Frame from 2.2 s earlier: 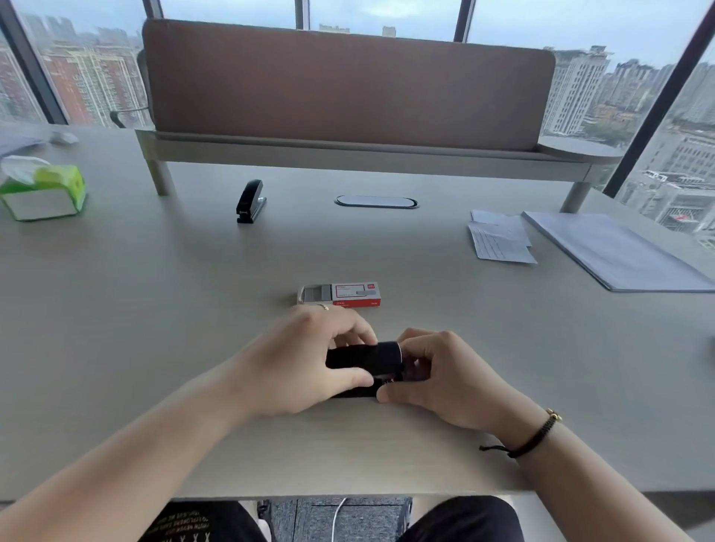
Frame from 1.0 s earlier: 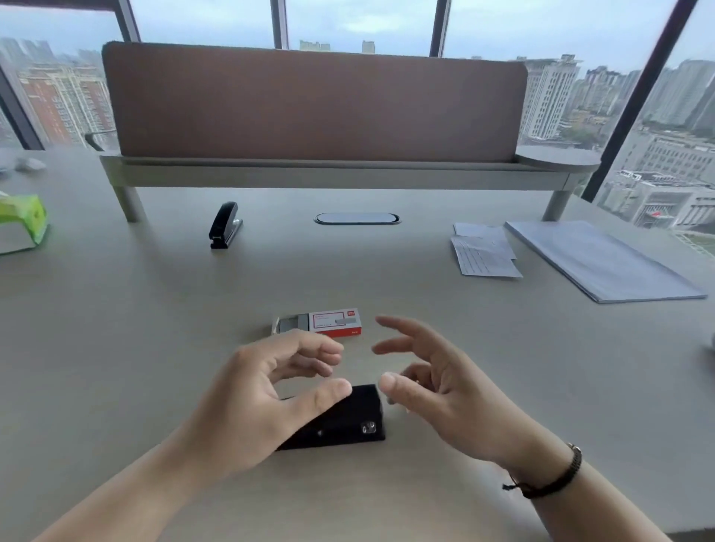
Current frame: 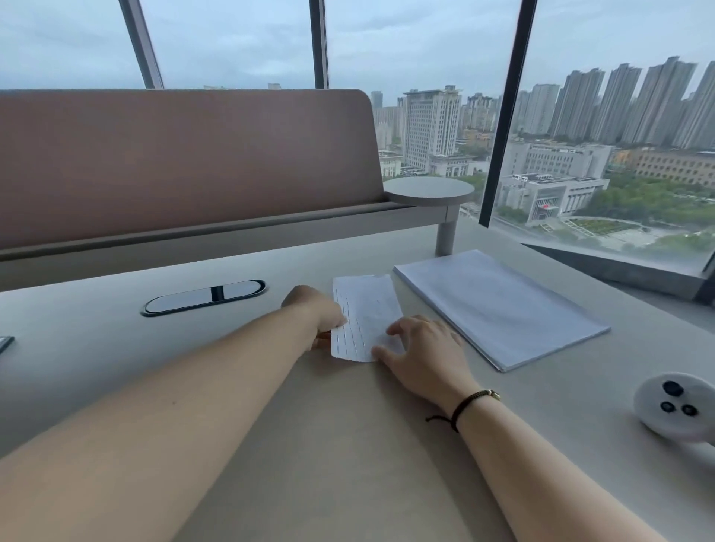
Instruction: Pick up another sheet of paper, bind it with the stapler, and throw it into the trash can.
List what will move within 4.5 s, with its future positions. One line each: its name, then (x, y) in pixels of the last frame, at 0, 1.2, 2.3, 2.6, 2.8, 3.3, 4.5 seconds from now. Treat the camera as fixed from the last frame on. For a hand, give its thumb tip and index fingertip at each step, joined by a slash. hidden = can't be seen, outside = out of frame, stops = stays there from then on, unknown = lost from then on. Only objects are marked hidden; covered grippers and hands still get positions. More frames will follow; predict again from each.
small paper sheet with rows of staples: (366, 326) outside outside outside outside outside hidden
left hand: (341, 324)/(338, 317) outside outside outside outside outside unknown
right hand: (374, 344)/(387, 329) outside outside outside outside outside unknown

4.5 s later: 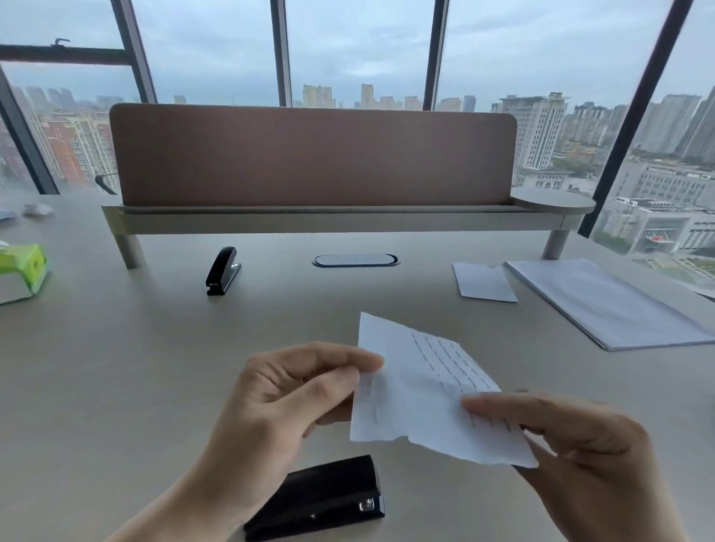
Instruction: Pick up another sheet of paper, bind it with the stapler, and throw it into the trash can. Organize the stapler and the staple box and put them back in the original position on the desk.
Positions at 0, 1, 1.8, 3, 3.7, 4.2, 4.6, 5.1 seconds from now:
black stapler: (316, 498) (316, 498) (316, 498) (316, 498) (315, 467) (274, 471) (235, 429) (259, 375)
red and white staple box: (317, 366) (317, 366) (317, 366) (317, 366) (317, 366) (315, 367) (311, 370) (318, 338)
small paper sheet with rows of staples: (427, 391) outside outside outside hidden hidden hidden hidden
left hand: (350, 387)/(380, 370) outside outside outside (282, 499)/(291, 462) (274, 507)/(273, 445) (233, 443)/(232, 395) (259, 374)/(251, 343)
right hand: (486, 439)/(469, 403) outside outside outside (327, 491)/(362, 482) (263, 383)/(285, 348) (263, 408)/(264, 374) (295, 383)/(292, 371)

